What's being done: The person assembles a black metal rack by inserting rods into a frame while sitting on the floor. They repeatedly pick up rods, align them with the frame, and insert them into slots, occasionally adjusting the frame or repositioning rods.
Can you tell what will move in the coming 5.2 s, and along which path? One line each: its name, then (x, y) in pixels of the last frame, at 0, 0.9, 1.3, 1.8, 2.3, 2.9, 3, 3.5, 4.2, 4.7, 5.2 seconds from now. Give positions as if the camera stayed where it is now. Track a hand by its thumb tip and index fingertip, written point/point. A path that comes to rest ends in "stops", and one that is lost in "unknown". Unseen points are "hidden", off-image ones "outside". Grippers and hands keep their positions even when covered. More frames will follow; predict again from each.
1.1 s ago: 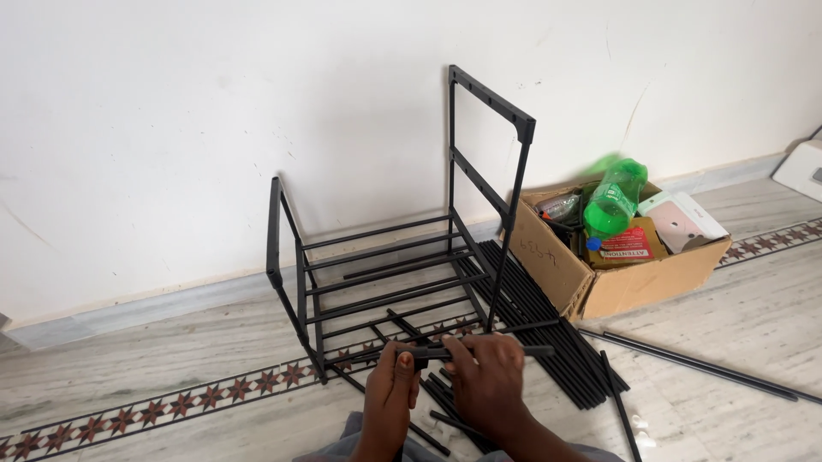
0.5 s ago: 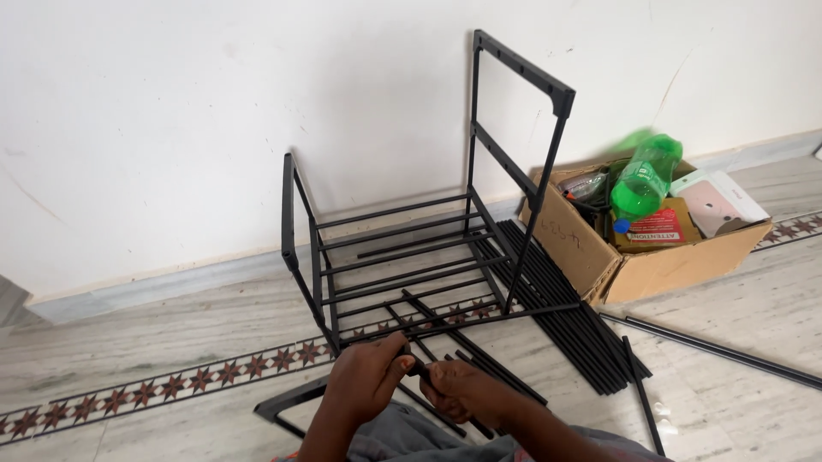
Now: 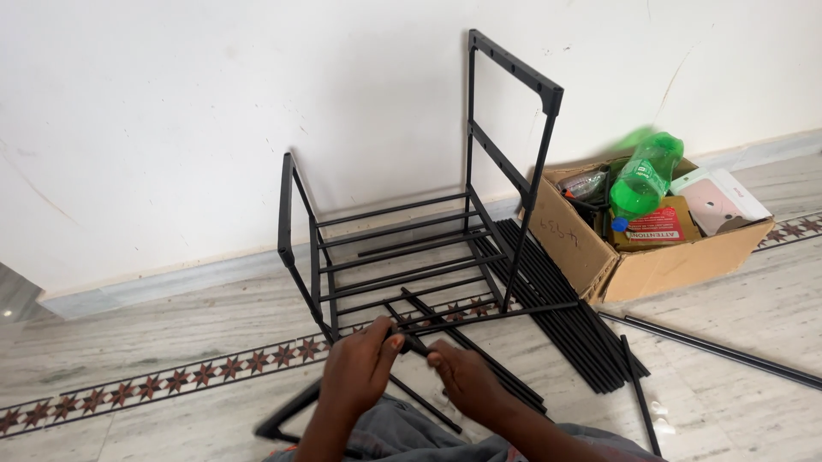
black plastic side bar with holes: (315, 391) (305, 374) (305, 380) (301, 376) (309, 382) (375, 342) (380, 342) (344, 359) (339, 369) (329, 382) (416, 336)
short black metal rod: (456, 375) (431, 390) (438, 394) (461, 373) hidden hidden hidden hidden hidden hidden hidden
short black metal rod: (293, 439) (282, 419) (283, 418) (379, 387) (402, 413) (498, 366) (504, 364) (472, 413) (471, 406) (463, 392) (478, 351)
left hand: (399, 332)/(392, 336) (388, 340)/(382, 348) (377, 331)/(378, 338) (251, 306)/(276, 303) (229, 309)/(258, 312) (326, 303)/(308, 286) (387, 328)/(378, 306) (412, 348)/(400, 334) (417, 342)/(401, 348) (416, 338)/(395, 352) (424, 338)/(412, 364)
right hand: (431, 354)/(435, 370) (428, 362)/(416, 392) (429, 354)/(424, 388) (444, 366)/(454, 367) (406, 415)/(393, 394) (459, 357)/(460, 360) (463, 352)/(460, 358) (463, 356)/(457, 403) (463, 350)/(459, 392) (452, 345)/(446, 374) (455, 339)/(464, 338)

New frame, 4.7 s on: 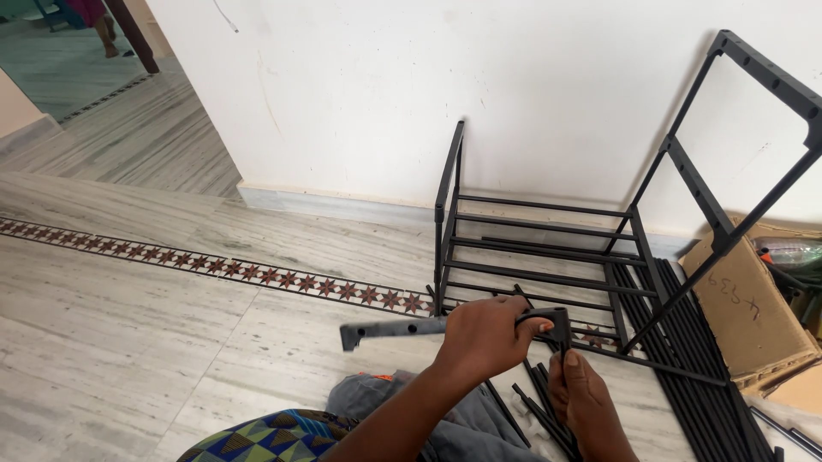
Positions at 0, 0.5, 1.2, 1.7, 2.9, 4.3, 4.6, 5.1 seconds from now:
black plastic side bar with holes: (450, 326) (539, 323) (439, 328) (428, 315) (418, 319) (407, 315) (412, 320) (405, 316)
short black metal rod: (568, 398) (594, 369) (578, 357) (555, 351) (556, 347) (538, 344) (553, 344) (563, 338)
left hand: (547, 323)/(517, 327) (549, 328)/(525, 348) (521, 300)/(503, 305) (510, 288)/(490, 300) (504, 282)/(488, 295) (493, 274)/(480, 289) (500, 275)/(487, 290) (487, 267)/(476, 281)
right hand: (573, 349)/(554, 373) (573, 345)/(581, 349) (570, 352)/(575, 346) (548, 351)/(547, 344) (549, 351)/(549, 349) (548, 349)/(538, 356) (552, 348)/(550, 344) (567, 339)/(569, 338)

